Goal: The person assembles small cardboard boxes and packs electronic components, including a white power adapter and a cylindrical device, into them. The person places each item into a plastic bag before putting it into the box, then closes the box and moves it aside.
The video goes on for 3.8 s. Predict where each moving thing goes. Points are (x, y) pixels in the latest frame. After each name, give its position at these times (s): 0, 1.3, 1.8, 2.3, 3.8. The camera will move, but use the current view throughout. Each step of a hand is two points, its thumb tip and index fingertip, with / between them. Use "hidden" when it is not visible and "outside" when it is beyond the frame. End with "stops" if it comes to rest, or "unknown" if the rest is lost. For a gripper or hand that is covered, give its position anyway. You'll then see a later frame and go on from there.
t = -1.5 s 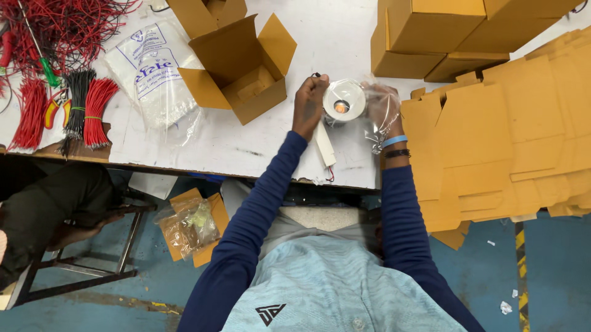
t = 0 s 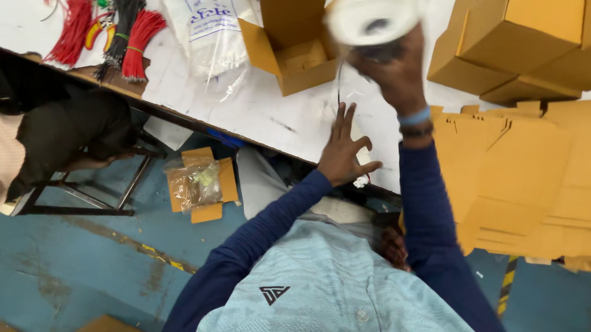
small brown cardboard box: (294, 46) (294, 46) (328, 58) (328, 61) (331, 68)
white-rimmed cylindrical spotlight: (373, 26) (341, 73) stops
white power adapter: (356, 143) (326, 41) (316, 43) (307, 54) (334, 63)
clear plastic bag: (373, 32) (341, 73) stops
left hand: (373, 165)/(367, 148) (286, 45)/(317, 41) (328, 91)/(320, 68) (288, 58)/(278, 44) (321, 64)/(298, 32)
right hand: (352, 62)/(380, 17) (337, 58)/(325, 19) (335, 47)/(322, 25) (327, 57)/(324, 55) (376, 51)/(392, 32)

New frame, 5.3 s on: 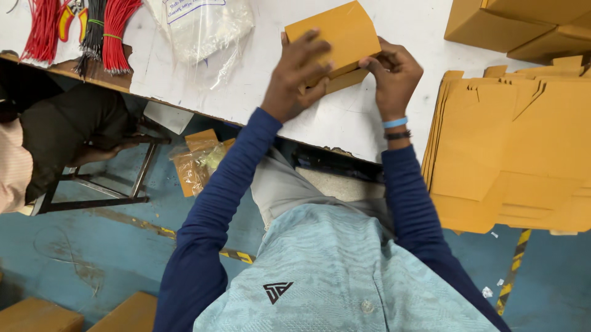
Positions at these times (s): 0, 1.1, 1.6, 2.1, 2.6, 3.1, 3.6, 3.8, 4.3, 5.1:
small brown cardboard box: (332, 48) outside outside outside stops
white-rimmed cylindrical spotlight: hidden outside outside outside (356, 29) (379, 102) (380, 102) (379, 90) stops
clear plastic bag: hidden hidden hidden hidden hidden hidden hidden (244, 63) (374, 119) (361, 150)
left hand: (327, 86)/(331, 71) (276, 63)/(289, 66) (291, 61)/(298, 68) (295, 63)/(299, 70) (319, 85)/(309, 57) (363, 128)/(362, 93) (218, 46)/(198, 29) (250, 69)/(248, 65) (328, 108)/(356, 104) (344, 184)/(348, 129)
right hand: (361, 56)/(374, 38) (385, 43)/outside unknown

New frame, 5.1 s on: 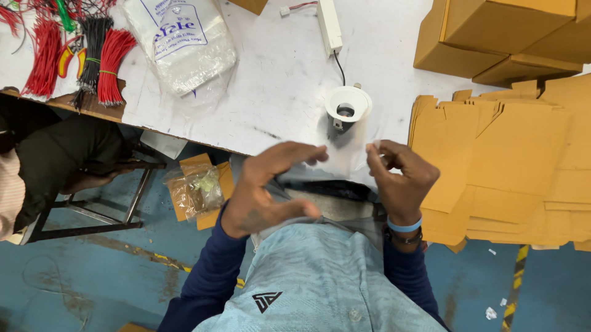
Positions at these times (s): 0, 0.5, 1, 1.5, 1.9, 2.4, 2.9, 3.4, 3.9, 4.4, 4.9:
clear plastic bag: (340, 171) (307, 176) (312, 192) (322, 194) (327, 197) (329, 188) (360, 187) (336, 196) (334, 174) (348, 130) (352, 131)
left hand: (315, 204)/(319, 152) (310, 143)/(303, 153) (311, 146)/(303, 166) (326, 157)/(329, 159) (324, 165)/(310, 167) (318, 153)/(315, 144) (329, 165)/(336, 165) (324, 170)/(329, 168) (323, 140)/(320, 136) (336, 78)/(335, 91) (330, 106)/(328, 109)
right hand: (371, 148)/(377, 145) (338, 169)/(356, 159) (322, 173)/(326, 170) (327, 174)/(332, 176) (327, 179)/(332, 171) (336, 181)/(341, 167) (378, 166)/(364, 174) (347, 198)/(357, 192) (359, 155)/(354, 159) (379, 83)/(376, 93) (361, 128)/(365, 120)

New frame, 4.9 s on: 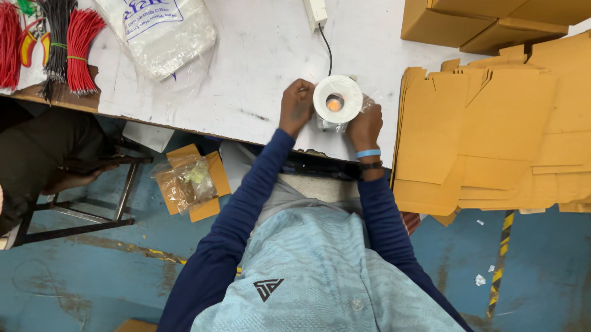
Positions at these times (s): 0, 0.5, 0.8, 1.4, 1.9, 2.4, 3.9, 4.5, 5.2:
white-rimmed cylindrical spotlight: (337, 101) (337, 101) (351, 91) (392, 42) stops
clear plastic bag: (342, 109) (339, 103) (351, 88) (388, 44) stops
small brown cardboard box: hidden hidden hidden (442, 145) (408, 149) (349, 140) (317, 193) (314, 219) (319, 217)
left hand: (317, 85)/(316, 89) (316, 119)/(309, 82) (346, 121)/(339, 85) (350, 97)/(338, 65) (347, 121)/(360, 111) (342, 109)/(287, 47) (275, 194)/(292, 189) (301, 236)/(301, 217) (313, 246)/(311, 222)
right hand: (350, 106)/(353, 99) (353, 118)/(362, 94) (371, 129)/(384, 100) (412, 106)/(454, 100) (456, 129)/(483, 109) (404, 181)/(397, 137) (357, 190)/(345, 185) (331, 224)/(329, 213) (314, 253)/(326, 219)

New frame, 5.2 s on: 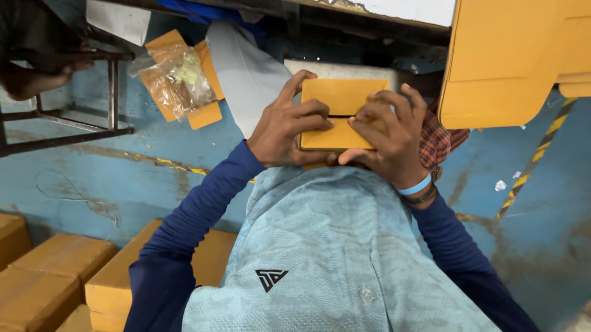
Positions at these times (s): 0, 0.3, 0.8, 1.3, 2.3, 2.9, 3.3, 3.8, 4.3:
small brown cardboard box: (344, 115) (333, 66) outside outside outside outside outside outside outside
stack of flat cardboard box blanks: (517, 55) (517, 55) outside outside outside stops
left hand: (333, 154)/(332, 122) (285, 116)/(282, 76) outside outside outside outside outside outside outside
right hand: (335, 162)/(353, 119) (397, 138)/(446, 90) (418, 63)/(472, 4) (567, 17)/outside outside outside outside outside outside

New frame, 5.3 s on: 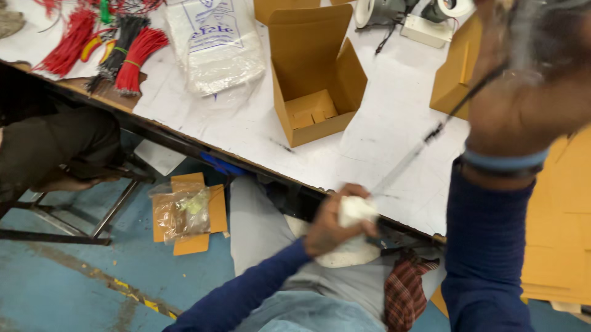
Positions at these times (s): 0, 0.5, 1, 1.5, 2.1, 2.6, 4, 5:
white-rimmed cylindrical spotlight: (549, 37) (308, 97) (308, 118) (308, 118) (319, 112) hidden (298, 114) (298, 114)
white power adapter: (356, 212) (297, 157) (298, 159) (396, 103) (398, 53) hidden (312, 101) (312, 101)
clear plastic bag: (545, 37) (309, 94) (308, 114) (308, 114) (320, 111) hidden (298, 114) (298, 114)
small brown cardboard box: (316, 81) (316, 81) (316, 81) (316, 81) (316, 81) (321, 79) (311, 102) (311, 98)
left hand: (374, 226)/(368, 196) (300, 167)/(307, 133) (323, 164)/(311, 123) (327, 80)/(341, 66) (347, 139)/(347, 114) (341, 140)/(340, 136) (265, 84)/(285, 57) (299, 106)/(271, 45)
right hand: (519, 43)/(531, 32) (325, 92)/(316, 72) (316, 108)/(305, 76) (397, 112)/(414, 68) (409, 86)/(417, 46) (304, 98)/(304, 95) (288, 129)/(287, 119) (346, 115)/(342, 106)

